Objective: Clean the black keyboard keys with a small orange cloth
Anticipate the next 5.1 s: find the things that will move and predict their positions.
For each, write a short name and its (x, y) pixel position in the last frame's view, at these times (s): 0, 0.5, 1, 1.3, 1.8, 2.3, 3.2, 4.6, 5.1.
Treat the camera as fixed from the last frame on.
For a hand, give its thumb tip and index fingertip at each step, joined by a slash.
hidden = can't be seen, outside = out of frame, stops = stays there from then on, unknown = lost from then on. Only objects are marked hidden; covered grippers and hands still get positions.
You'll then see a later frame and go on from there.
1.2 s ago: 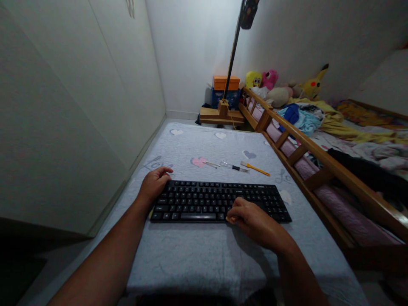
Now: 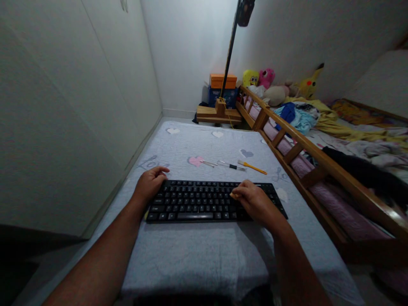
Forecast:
small orange cloth: (234, 196) (239, 205) (244, 225) (244, 187) (248, 208) (258, 220) (213, 183) (215, 184) (231, 184)
right hand: (235, 195)/(230, 198) (243, 206)/(236, 210) (248, 223)/(243, 231) (247, 188)/(241, 189) (250, 207)/(245, 213) (260, 220)/(255, 227) (214, 181)/(209, 185) (217, 184)/(213, 189) (233, 183)/(228, 186)

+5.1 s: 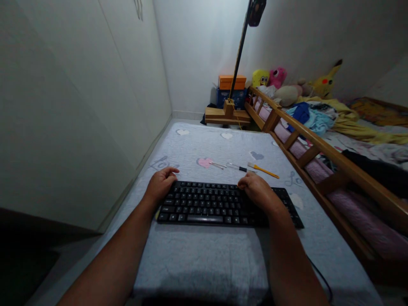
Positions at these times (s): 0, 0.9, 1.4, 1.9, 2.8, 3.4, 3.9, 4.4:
small orange cloth: (241, 187) (211, 191) (232, 193) (248, 194) (204, 197) (222, 197) (245, 201) (251, 207)
right hand: (243, 186)/(238, 189) (212, 192)/(211, 198) (235, 193)/(229, 197) (250, 194)/(244, 197) (205, 196)/(203, 201) (225, 199)/(221, 204) (249, 199)/(242, 201) (255, 208)/(248, 211)

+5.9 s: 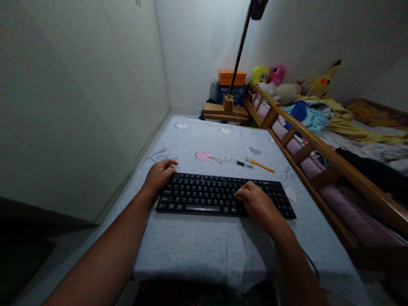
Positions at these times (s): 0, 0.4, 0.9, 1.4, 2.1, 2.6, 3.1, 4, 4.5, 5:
small orange cloth: (239, 197) (252, 200) (196, 199) (214, 202) (245, 204) (242, 203) (190, 207) (196, 204) (232, 206) (222, 209)
right hand: (242, 197)/(235, 200) (255, 199)/(249, 202) (196, 198)/(195, 204) (217, 200)/(215, 209) (249, 204)/(241, 206) (243, 203)/(238, 206) (192, 206)/(192, 213) (198, 205)/(197, 212) (234, 205)/(230, 209) (226, 210)/(219, 215)

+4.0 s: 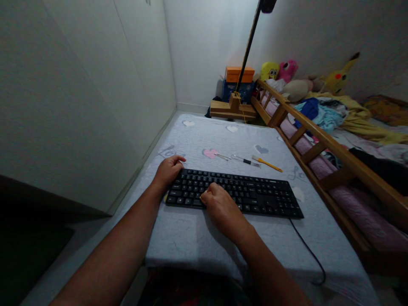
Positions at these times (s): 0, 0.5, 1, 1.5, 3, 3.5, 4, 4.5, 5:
small orange cloth: (203, 200) (238, 203) (228, 205) (256, 209) (251, 189) (255, 209) (245, 195) (240, 184) (243, 210)
right hand: (205, 200)/(204, 207) (241, 202)/(236, 206) (232, 206)/(225, 211) (258, 208)/(252, 211) (251, 189)/(246, 191) (256, 208)/(253, 215) (245, 194)/(242, 199) (239, 181)/(235, 185) (246, 210)/(243, 218)

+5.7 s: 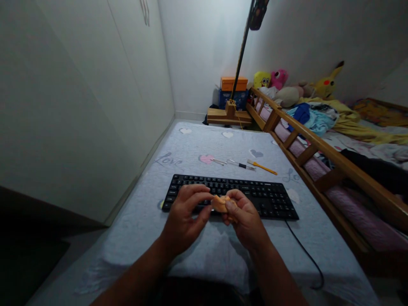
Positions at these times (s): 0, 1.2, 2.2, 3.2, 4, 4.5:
small orange cloth: (221, 204) (208, 211) (207, 207) (206, 213) (212, 213) (206, 210)
left hand: (207, 205)/(212, 199) (206, 206)/(214, 197) (215, 210)/(208, 196) (207, 204)/(203, 211) (209, 216)/(214, 210) (206, 207)/(206, 203)
right hand: (225, 201)/(228, 199) (210, 206)/(209, 203) (212, 206)/(211, 204) (211, 217)/(203, 207) (223, 211)/(222, 220) (211, 220)/(213, 209)

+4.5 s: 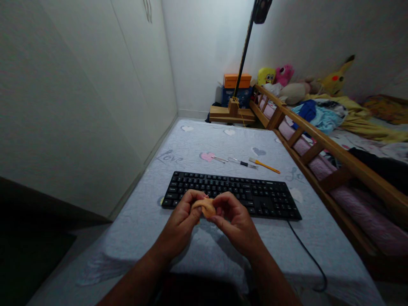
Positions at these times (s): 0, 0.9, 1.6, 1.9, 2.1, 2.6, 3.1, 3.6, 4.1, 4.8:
small orange cloth: (205, 207) (205, 210) (207, 211) (206, 214) (208, 214) (210, 212) (208, 215) (188, 175) (197, 171) (201, 175)
left hand: (205, 205)/(205, 201) (210, 208)/(207, 202) (208, 203)/(203, 205) (207, 201)/(202, 197) (204, 203)/(205, 204) (213, 221)/(217, 198) (209, 203)/(219, 208) (193, 174)/(190, 175) (198, 170)/(200, 171) (201, 176)/(206, 177)
right hand: (210, 218)/(212, 207) (211, 209)/(210, 209) (210, 219)/(207, 200) (210, 222)/(203, 207) (209, 219)/(206, 213) (212, 214)/(208, 210) (212, 214)/(203, 207) (286, 177)/(284, 174) (287, 182)/(286, 181) (282, 184)/(281, 182)

